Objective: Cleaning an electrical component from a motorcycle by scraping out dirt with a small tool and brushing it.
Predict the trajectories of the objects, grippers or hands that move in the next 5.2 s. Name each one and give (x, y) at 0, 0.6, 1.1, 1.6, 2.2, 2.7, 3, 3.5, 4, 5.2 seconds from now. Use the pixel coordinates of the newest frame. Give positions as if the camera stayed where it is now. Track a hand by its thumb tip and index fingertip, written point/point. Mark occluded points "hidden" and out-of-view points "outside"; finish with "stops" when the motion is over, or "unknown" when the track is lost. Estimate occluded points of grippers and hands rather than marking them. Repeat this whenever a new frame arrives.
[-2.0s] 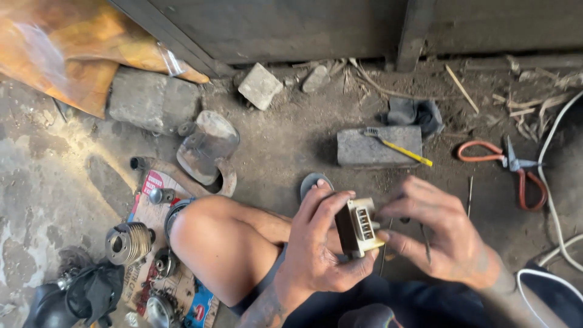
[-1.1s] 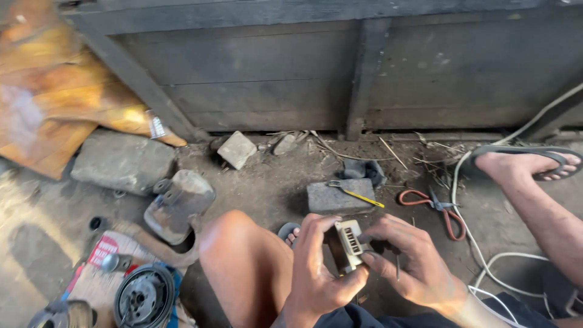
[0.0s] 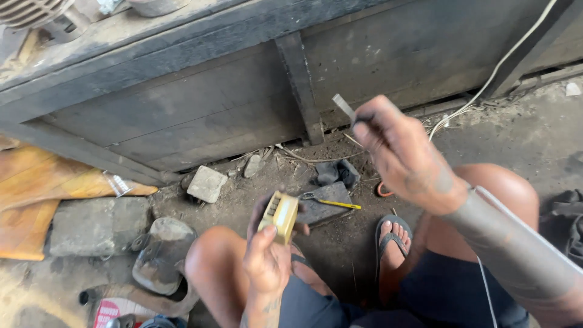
cream and black electrical module: (280, 217) (311, 123) (260, 179) (247, 199) (249, 201) (253, 203) (252, 203) (252, 204) (252, 204) (252, 215)
thin metal scraping tool: (351, 113) (500, 67) (326, 136) (311, 184) (300, 194) (297, 189) (290, 205) (289, 196) (289, 199) (293, 211)
left hand: (274, 230)/(282, 188) (297, 130)/(308, 100) (252, 194)/(262, 156) (248, 210)/(253, 176) (256, 210)/(257, 177) (259, 209)/(258, 178) (255, 210)/(258, 180) (254, 210)/(259, 180) (254, 213)/(260, 183) (252, 227)/(260, 196)
right hand: (363, 131)/(359, 129) (581, 23)/(560, 24) (341, 144)/(328, 138) (328, 192)/(315, 184) (315, 201)/(297, 187) (318, 206)/(295, 192) (314, 211)/(290, 199) (316, 207)/(290, 196) (318, 210)/(290, 200) (319, 218)/(298, 209)

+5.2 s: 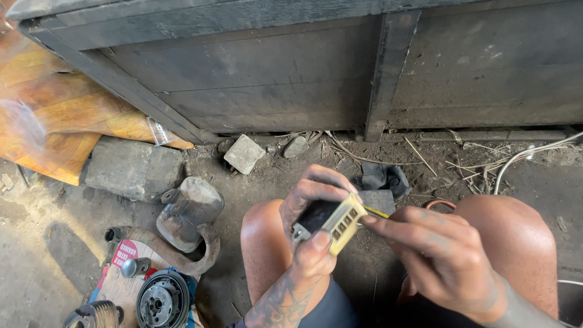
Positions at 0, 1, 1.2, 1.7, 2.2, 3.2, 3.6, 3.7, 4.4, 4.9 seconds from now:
cream and black electrical module: (330, 221) (342, 242) (353, 247) (350, 239) (351, 239) (347, 239) (354, 242) (359, 239) (350, 235) (348, 235)
thin metal scraping tool: (364, 224) (382, 240) (390, 237) (387, 232) (389, 238) (408, 235) (418, 238) (424, 239) (400, 221) (389, 233)
left hand: (329, 237)/(343, 201) (363, 265)/(362, 219) (376, 270)/(375, 221) (374, 262)/(374, 219) (373, 261)/(375, 218) (371, 262)/(370, 216) (380, 260)/(373, 215) (385, 258)/(376, 214) (370, 257)/(348, 192) (365, 262)/(345, 189)
right hand: (392, 241)/(373, 225) (417, 266)/(403, 239) (423, 269)/(404, 239) (427, 257)/(396, 236) (431, 257)/(401, 243) (425, 256)/(405, 233) (424, 254)/(401, 228) (427, 254)/(404, 227) (439, 241)/(422, 219) (425, 257)/(407, 229)

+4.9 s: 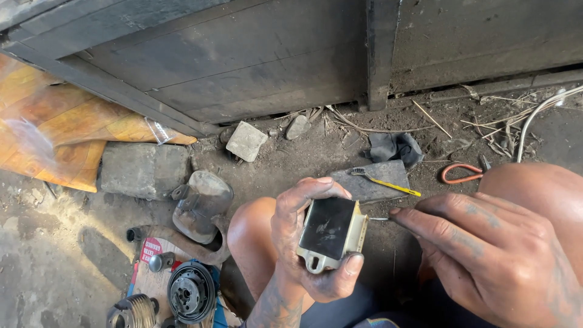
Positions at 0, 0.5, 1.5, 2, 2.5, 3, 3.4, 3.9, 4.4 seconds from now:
cream and black electrical module: (331, 231) (343, 230) (334, 216) (328, 212) (335, 212) (340, 210) (326, 209) (338, 208) (340, 210)
thin metal scraping tool: (384, 219) (410, 221) (407, 214) (393, 202) (412, 205) (411, 206) (453, 174) (415, 203) (417, 205)
left hand: (353, 256)/(322, 181) (370, 253)/(345, 184) (358, 235)/(341, 171) (336, 230)/(333, 166) (349, 230)/(340, 168) (358, 225)/(349, 166) (348, 219)/(331, 163) (358, 222)/(346, 166) (360, 227)/(345, 164)
right hand: (427, 241)/(402, 213) (436, 247)/(402, 218) (423, 236)/(391, 204) (444, 224)/(406, 204) (431, 219)/(399, 198) (423, 218)/(396, 200) (444, 188)/(431, 170) (424, 221)/(395, 199) (428, 231)/(405, 206)

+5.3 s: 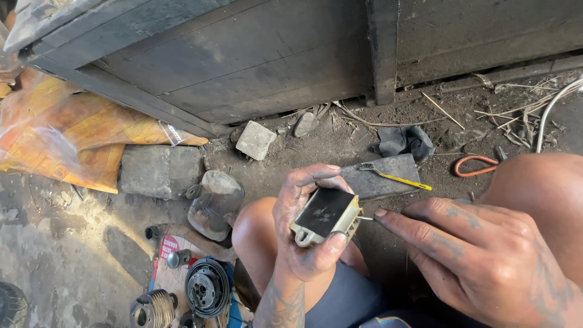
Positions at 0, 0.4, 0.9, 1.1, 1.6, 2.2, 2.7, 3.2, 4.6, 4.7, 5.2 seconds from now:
cream and black electrical module: (326, 216) (338, 213) (339, 223) (337, 227) (349, 213) (340, 194) (333, 192) (347, 202) (323, 197) (324, 200) (337, 203)
thin metal scraping tool: (383, 219) (406, 215) (379, 218) (375, 229) (405, 203) (408, 189) (375, 209) (389, 212) (396, 195) (389, 204) (415, 213)
left hand: (342, 237)/(333, 169) (363, 234)/(351, 168) (365, 242)/(356, 181) (359, 250)/(352, 186) (378, 228)/(363, 167) (373, 205)/(346, 154) (354, 207)/(336, 151) (365, 222)/(356, 160) (323, 204)/(320, 138) (325, 208)/(325, 140) (342, 215)/(341, 146)
right hand: (415, 248)/(387, 218) (427, 251)/(389, 210) (415, 237)/(381, 227) (418, 236)/(384, 231) (422, 231)/(390, 211) (420, 212)/(388, 186) (414, 226)/(388, 206) (415, 224)/(387, 213) (433, 211)/(407, 193) (424, 216)/(403, 202) (417, 227)/(394, 211)

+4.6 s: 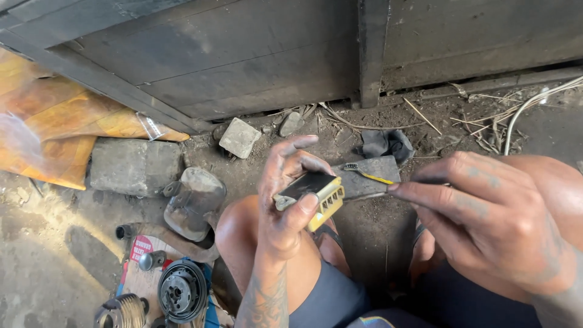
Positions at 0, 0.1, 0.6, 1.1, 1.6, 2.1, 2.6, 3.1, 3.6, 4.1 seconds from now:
cream and black electrical module: (314, 196) (316, 199) (328, 202) (332, 194) (337, 193) (334, 200) (310, 205) (330, 209) (335, 204) (341, 200)
thin metal scraping tool: (386, 194) (380, 203) (406, 212) (439, 193) (444, 186) (440, 192) (388, 209) (402, 219) (432, 218) (378, 212)
left hand: (315, 202)/(312, 136) (317, 207)/(316, 138) (334, 214)/(332, 145) (356, 206)/(340, 143) (359, 198)/(344, 142) (353, 200)/(343, 141) (309, 208)/(310, 136) (337, 219)/(336, 144) (347, 210)/(343, 146) (366, 213)/(340, 145)
right hand: (422, 210)/(397, 192) (413, 215)/(394, 201) (407, 226)/(385, 209) (406, 218)/(384, 197) (405, 212)/(384, 192) (402, 217)/(382, 197) (423, 223)/(391, 205) (410, 237)/(378, 212) (403, 229)/(381, 211) (410, 232)/(375, 209)

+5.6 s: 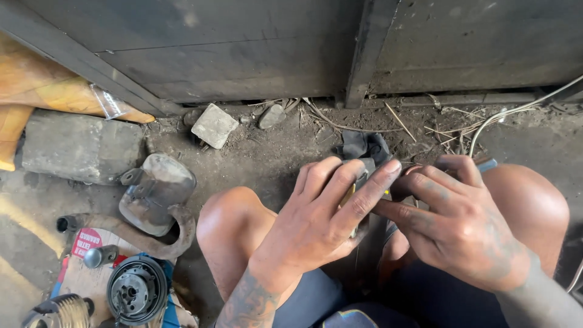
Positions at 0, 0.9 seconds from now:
cream and black electrical module: (360, 187) (377, 208)
thin metal scraping tool: (428, 185) (445, 200)
left hand: (365, 211)/(393, 166) (377, 233)/(382, 191)
right hand: (398, 223)/(381, 204) (399, 231)/(375, 223)

